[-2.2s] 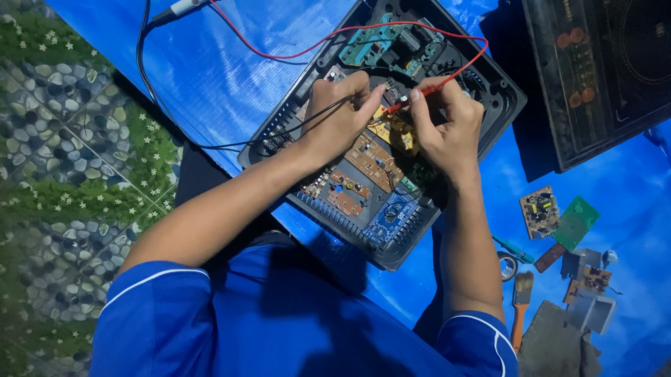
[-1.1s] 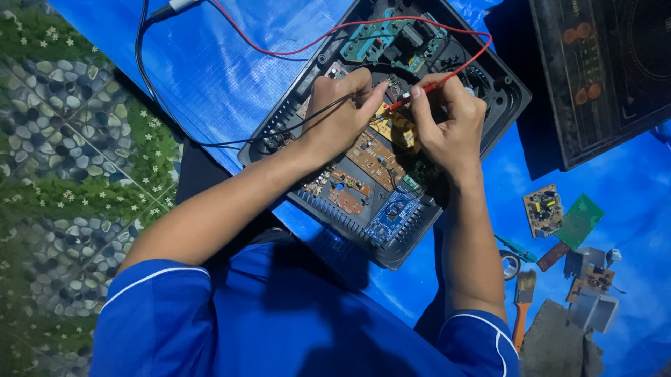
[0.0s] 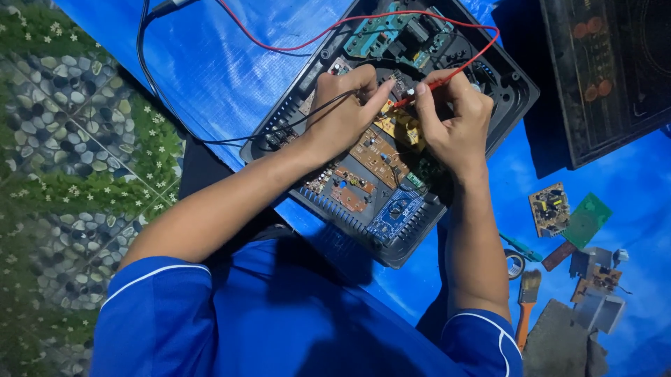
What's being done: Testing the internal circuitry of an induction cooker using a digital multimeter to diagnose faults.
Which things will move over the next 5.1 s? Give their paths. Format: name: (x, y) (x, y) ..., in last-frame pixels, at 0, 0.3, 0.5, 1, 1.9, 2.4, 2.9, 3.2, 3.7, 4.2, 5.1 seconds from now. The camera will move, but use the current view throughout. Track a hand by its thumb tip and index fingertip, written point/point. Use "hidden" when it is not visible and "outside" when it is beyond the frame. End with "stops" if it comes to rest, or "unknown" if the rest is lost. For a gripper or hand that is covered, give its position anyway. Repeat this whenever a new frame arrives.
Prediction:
black multimeter probe: (364, 95) (364, 96) (365, 96) (365, 96) (365, 96) (366, 98) (369, 97) (367, 96) (365, 85) (375, 79) (371, 80)
left hand: (390, 85)/(371, 104) (391, 85)/(372, 103) (390, 85)/(371, 104) (391, 86)/(373, 104) (390, 86)/(371, 103) (391, 88)/(373, 106) (393, 89)/(374, 105) (391, 87)/(375, 103) (389, 75)/(373, 95) (399, 70)/(381, 89) (395, 71)/(380, 90)

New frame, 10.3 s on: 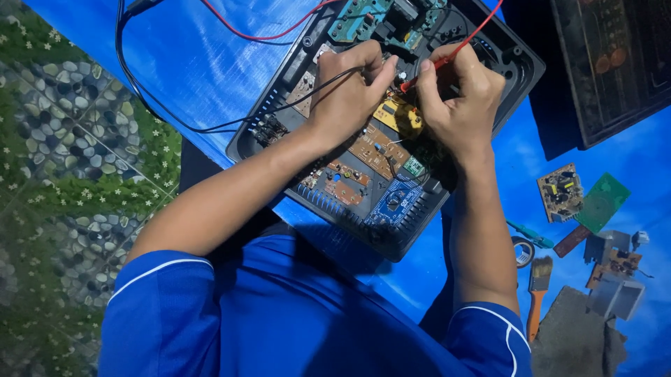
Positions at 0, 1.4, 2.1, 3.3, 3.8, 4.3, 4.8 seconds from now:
red multimeter probe: (427, 71) (448, 92) stops
black multimeter probe: (368, 73) (381, 110) (389, 108) stops
left hand: (393, 61)/(378, 82) (408, 95)/(392, 116) (417, 97)/(401, 109) (417, 98)/(399, 108) (419, 101)/(402, 114) stops
right hand: (428, 63)/(431, 61) (448, 92)/(449, 88) (443, 92)/(443, 86) stops

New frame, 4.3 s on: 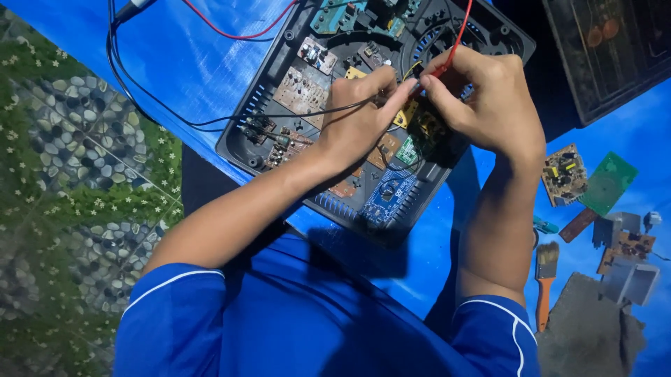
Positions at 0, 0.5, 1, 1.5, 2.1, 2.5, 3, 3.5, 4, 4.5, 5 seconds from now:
black multimeter probe: (380, 98) (380, 99) (382, 100) (383, 100) (386, 87) (392, 83) stops
left hand: (411, 85)/(393, 101) (409, 87)/(393, 102) (412, 88)/(392, 104) (411, 87)/(394, 102) (411, 73)/(394, 87) (419, 73)/(401, 86) stops
right hand: (429, 80)/(432, 73) (431, 80)/(434, 73) (430, 81)/(433, 73) (439, 80)/(442, 70) stops

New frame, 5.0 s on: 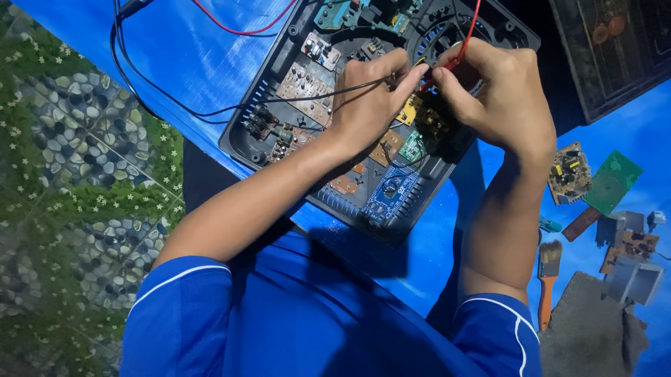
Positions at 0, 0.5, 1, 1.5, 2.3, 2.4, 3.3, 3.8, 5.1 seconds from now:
red multimeter probe: (442, 72) (442, 74) (446, 73) (408, 74) (318, 53) (325, 50) (331, 56) (329, 51) (332, 40)
black multimeter probe: (393, 79) (391, 79) (304, 93) (253, 97) (254, 89) (257, 85) (267, 84) (263, 77) (262, 65)
left hand: (421, 70)/(403, 86) (420, 70)/(402, 88) (341, 71)/(333, 92) (280, 62)/(271, 86) (278, 59)/(277, 82) (279, 58)/(278, 81) (291, 58)/(280, 80) (287, 48)/(278, 70) (282, 38)/(270, 76)
right hand: (440, 73)/(445, 65) (441, 73)/(444, 65) (448, 71)/(448, 65) (413, 73)/(410, 60) (317, 51)/(316, 44) (329, 43)/(327, 39) (328, 52)/(332, 53) (324, 54)/(337, 62) (327, 39)/(325, 31)

